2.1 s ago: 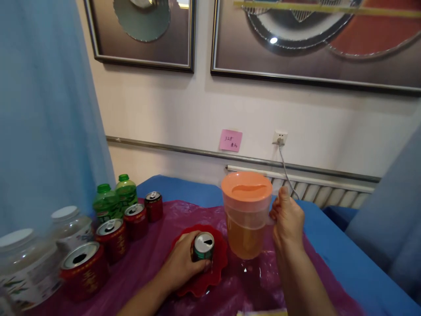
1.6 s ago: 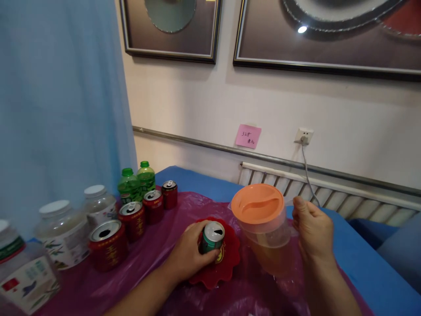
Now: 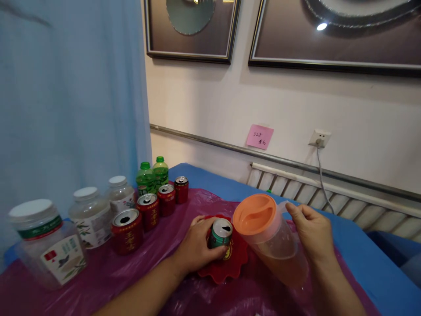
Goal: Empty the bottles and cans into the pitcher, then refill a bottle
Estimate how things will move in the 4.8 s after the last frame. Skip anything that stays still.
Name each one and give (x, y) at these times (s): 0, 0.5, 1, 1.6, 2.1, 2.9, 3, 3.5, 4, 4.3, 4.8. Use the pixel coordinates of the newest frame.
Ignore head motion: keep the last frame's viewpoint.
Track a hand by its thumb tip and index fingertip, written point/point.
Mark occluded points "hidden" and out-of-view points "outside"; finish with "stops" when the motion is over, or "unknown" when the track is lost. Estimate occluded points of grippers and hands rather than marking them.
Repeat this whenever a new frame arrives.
right hand: (286, 203)/(300, 225) (283, 205)/(299, 227) (281, 207)/(298, 227) stops

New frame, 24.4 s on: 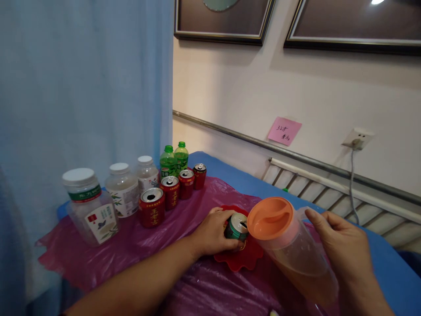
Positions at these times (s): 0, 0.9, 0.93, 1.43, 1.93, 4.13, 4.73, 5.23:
clear pitcher with orange lid: (292, 248) (292, 248) (292, 248) (292, 248) (288, 247) (301, 232) (310, 234) (310, 234)
green drink can: (236, 228) (236, 228) (237, 228) (236, 228) (235, 227) (236, 219) (239, 223) (247, 233)
left hand: (243, 250)/(244, 223) (242, 250)/(244, 224) (243, 250)/(244, 224) (242, 249)/(244, 223) (241, 246)/(244, 220) (238, 228)/(236, 203) (241, 232)/(240, 208) (242, 246)/(247, 209)
right hand: (306, 211)/(323, 236) (306, 210)/(321, 235) (306, 210)/(321, 235) (306, 211)/(322, 236) (306, 209)/(322, 234) (357, 223)/(353, 229) (239, 249)/(257, 217) (237, 250)/(253, 222)

